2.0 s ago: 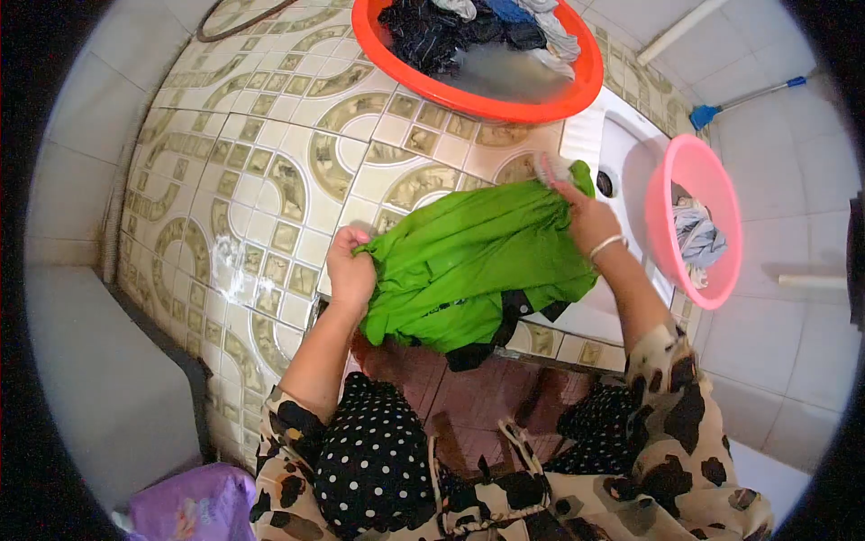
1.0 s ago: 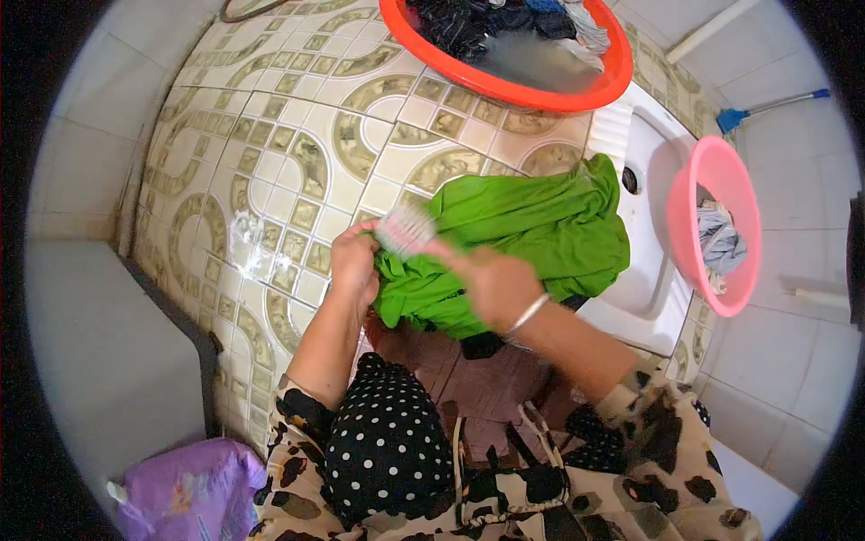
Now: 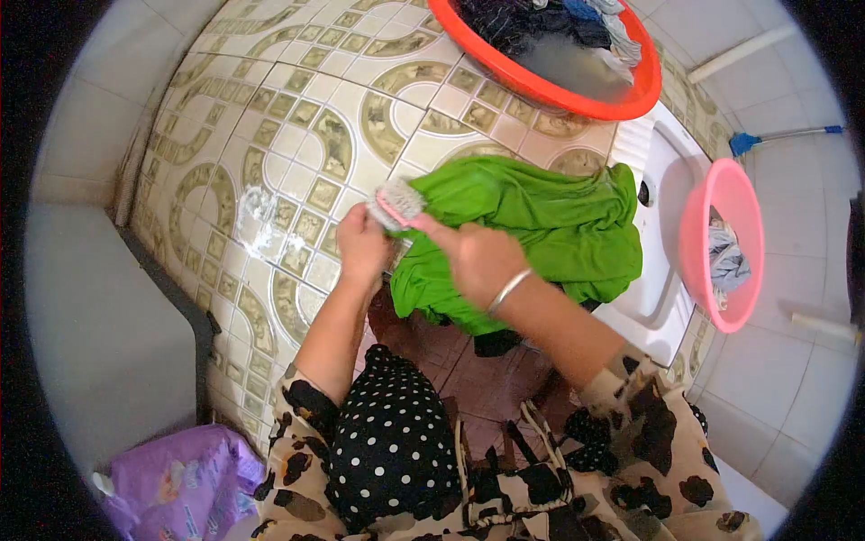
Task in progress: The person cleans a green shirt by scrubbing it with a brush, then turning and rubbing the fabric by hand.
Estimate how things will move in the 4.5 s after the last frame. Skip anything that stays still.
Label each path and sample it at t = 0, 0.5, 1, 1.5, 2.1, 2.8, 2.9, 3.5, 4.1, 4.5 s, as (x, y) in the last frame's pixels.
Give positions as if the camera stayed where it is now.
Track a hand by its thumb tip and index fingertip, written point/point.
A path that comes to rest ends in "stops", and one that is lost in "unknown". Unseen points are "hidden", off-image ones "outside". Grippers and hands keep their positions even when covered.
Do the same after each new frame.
green shirt with black collar: (520, 233) (497, 247) (503, 247) (506, 241) (527, 241) (516, 237) (537, 238) (531, 238) (546, 229) (543, 229)
pink scrubbing brush: (416, 218) (489, 187) (549, 160) (604, 174) (632, 188) (658, 219) (624, 201) (577, 221) (642, 206) (650, 173)
left hand: (385, 206)/(392, 205) (358, 220)/(362, 222) (363, 221)/(365, 224) (324, 207)/(328, 209) (421, 190)/(411, 179) (471, 208)/(483, 187) (530, 240)/(541, 220) (520, 266)/(536, 231) (526, 264)/(544, 230) unknown
right hand: (470, 250)/(424, 222) (529, 222)/(494, 195) (576, 199)/(552, 169) (629, 209)/(611, 183) (623, 186)/(629, 184) (648, 233)/(648, 234) (633, 228)/(628, 221) (607, 242)/(589, 224) (651, 225)/(649, 227) (653, 190)/(650, 181)

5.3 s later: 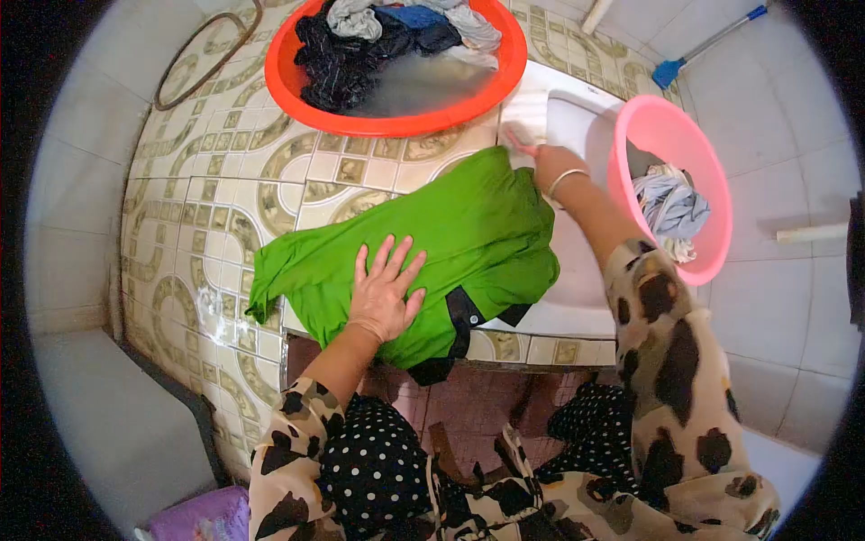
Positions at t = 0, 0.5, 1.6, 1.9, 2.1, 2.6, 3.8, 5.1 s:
green shirt with black collar: (426, 257) (424, 258) (387, 252) (387, 252) (387, 252) (387, 252) (427, 254) (427, 256)
pink scrubbing brush: (524, 146) (561, 196) (216, 310) (212, 349) (223, 302) (441, 249) (428, 221) (538, 234)
right hand: (535, 163)/(523, 154) (575, 212)/(574, 202) (237, 319)/(221, 309) (236, 352)/(221, 337) (249, 309)/(233, 294) (472, 275)/(450, 248) (472, 239)/(442, 214) (565, 260)/(540, 236)

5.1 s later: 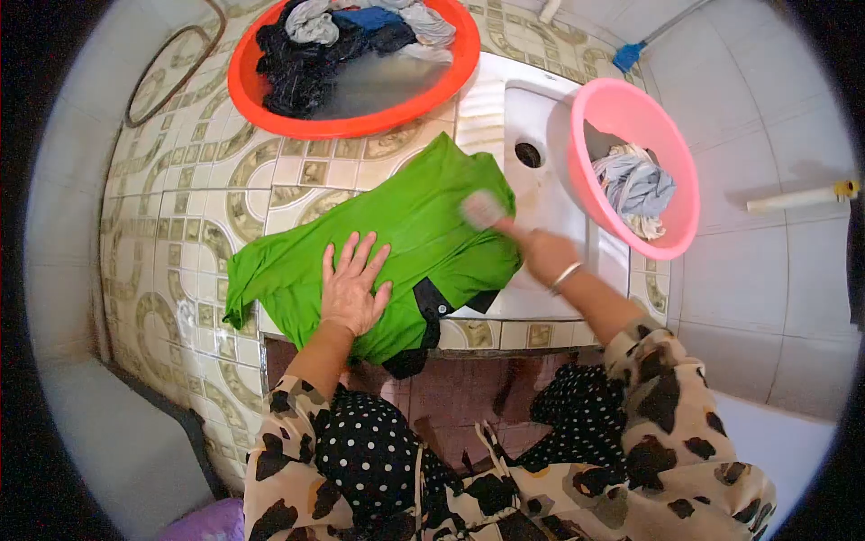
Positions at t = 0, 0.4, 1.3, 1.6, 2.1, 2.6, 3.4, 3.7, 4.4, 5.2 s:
green shirt with black collar: (392, 250) (390, 252) (392, 251) (390, 240) (381, 256) (378, 258) (376, 264) (381, 262) (407, 253) (375, 263)
pink scrubbing brush: (499, 220) (415, 232) (431, 161) (357, 241) (329, 252) (304, 272) (428, 216) (495, 209) (519, 190) (437, 160)
left hand: (386, 287)/(386, 249) (386, 286)/(385, 249) (386, 286)/(385, 248) (384, 286)/(382, 250) (291, 273)/(275, 247) (296, 284)/(270, 258) (296, 281)/(271, 255) (296, 283)/(270, 256) (444, 146)/(435, 136) (296, 212)/(292, 209)
right hand: (528, 244)/(502, 222) (467, 236)/(436, 213) (458, 190)/(432, 169) (415, 239)/(386, 221) (375, 269)/(333, 252) (355, 276)/(315, 256) (461, 248)/(429, 219) (521, 236)/(493, 209) (535, 209)/(525, 184) (460, 195)/(434, 165)

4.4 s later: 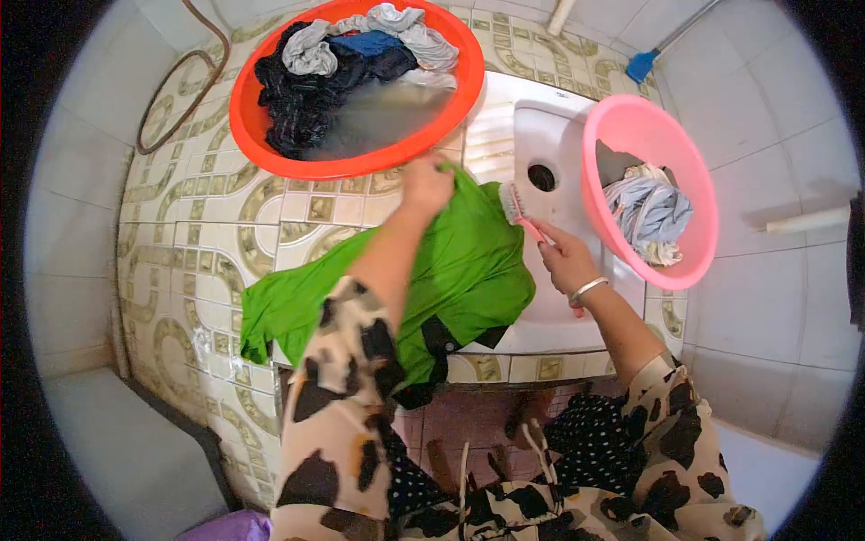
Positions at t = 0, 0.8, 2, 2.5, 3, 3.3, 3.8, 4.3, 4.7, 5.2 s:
green shirt with black collar: (416, 287) (374, 302) (372, 304) (365, 309) (381, 299) (376, 303) (356, 307) (403, 293) (386, 303) (343, 317)
pink scrubbing brush: (527, 225) (441, 197) (470, 223) (462, 197) (404, 316) (451, 236) (480, 209) (508, 215) (496, 244) (389, 295)
left hand: (449, 180)/(440, 168) (303, 250)/(300, 247) (294, 253)/(301, 254) (316, 256)/(315, 248) (356, 313)/(354, 305) (368, 307)/(365, 299) (293, 212)/(295, 201) (366, 233)/(367, 232) (397, 230)/(408, 234) (347, 309)/(367, 309)
right hand: (544, 244)/(534, 218) (466, 233)/(438, 202) (486, 260)/(462, 226) (485, 220)/(473, 198) (450, 335)/(409, 315) (476, 254)/(452, 236) (502, 239)/(489, 219) (499, 243)/(516, 226) (482, 279)/(486, 261) (419, 299)/(424, 289)

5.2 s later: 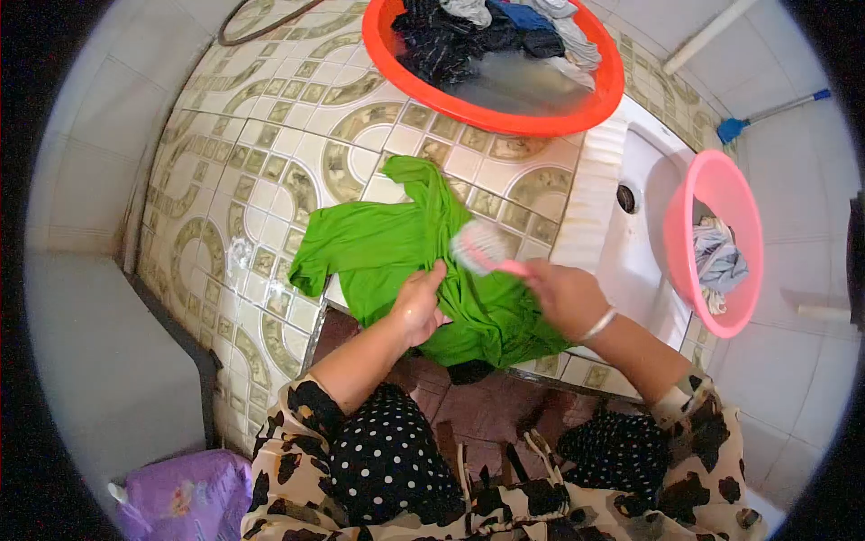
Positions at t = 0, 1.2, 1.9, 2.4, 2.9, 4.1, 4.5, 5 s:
green shirt with black collar: (432, 270) (425, 266) (428, 275) (451, 276) (459, 278) stops
pink scrubbing brush: (500, 261) (415, 140) (473, 269) (505, 281) (582, 219) (531, 243) (510, 241) (601, 202)
left hand: (444, 262)/(457, 269) (464, 313)/(452, 311) (448, 322)/(454, 308) (436, 296)/(443, 285) (427, 287)/(434, 280) stops
right hand: (534, 273)/(536, 265) (435, 153)/(439, 146) (514, 273)/(502, 258) (540, 299)/(518, 284) (597, 237)/(590, 230) (558, 260)/(545, 247) (534, 262)/(520, 248) (612, 220)/(606, 210)

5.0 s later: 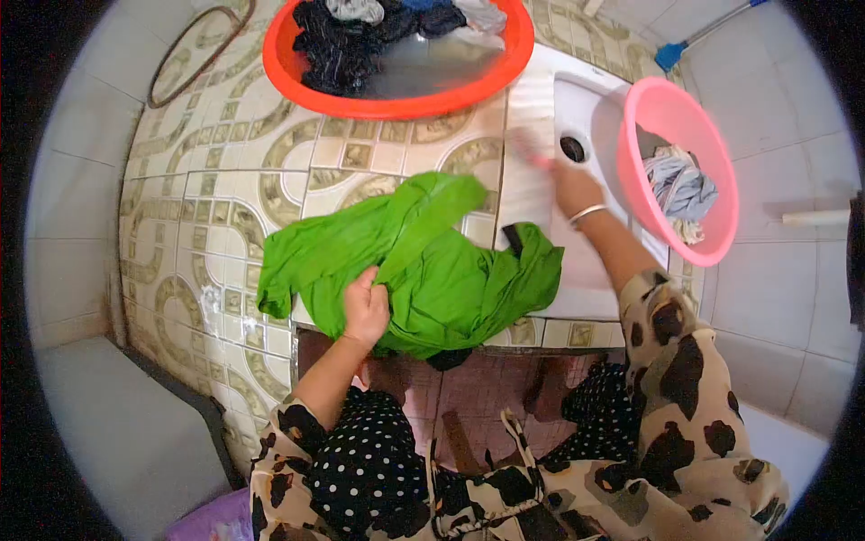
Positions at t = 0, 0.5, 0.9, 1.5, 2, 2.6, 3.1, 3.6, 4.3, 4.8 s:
green shirt with black collar: (408, 268) (409, 267) (407, 267) (394, 276) (381, 243) (395, 250) (390, 274) (395, 271) (429, 270) (453, 343)
pink scrubbing brush: (538, 158) (539, 161) (526, 156) (398, 201) (202, 289) (227, 303) (466, 198) (450, 229) (670, 304) hidden
left hand: (374, 289)/(383, 277) (378, 285)/(385, 273) (375, 285)/(382, 274) (387, 290)/(389, 269) (403, 296)/(405, 276) (415, 290)/(415, 269) (386, 291)/(389, 274) (382, 293)/(389, 277) (385, 279)/(387, 269) (505, 286)/(502, 274)
right hand: (554, 174)/(546, 165) (556, 178)/(547, 167) (546, 181)/(534, 165) (435, 220)/(412, 199) (224, 295)/(210, 289) (253, 310)/(231, 299) (507, 231)/(470, 198) (491, 257)/(461, 238) (665, 325)/(672, 309) (727, 439)/(734, 427)

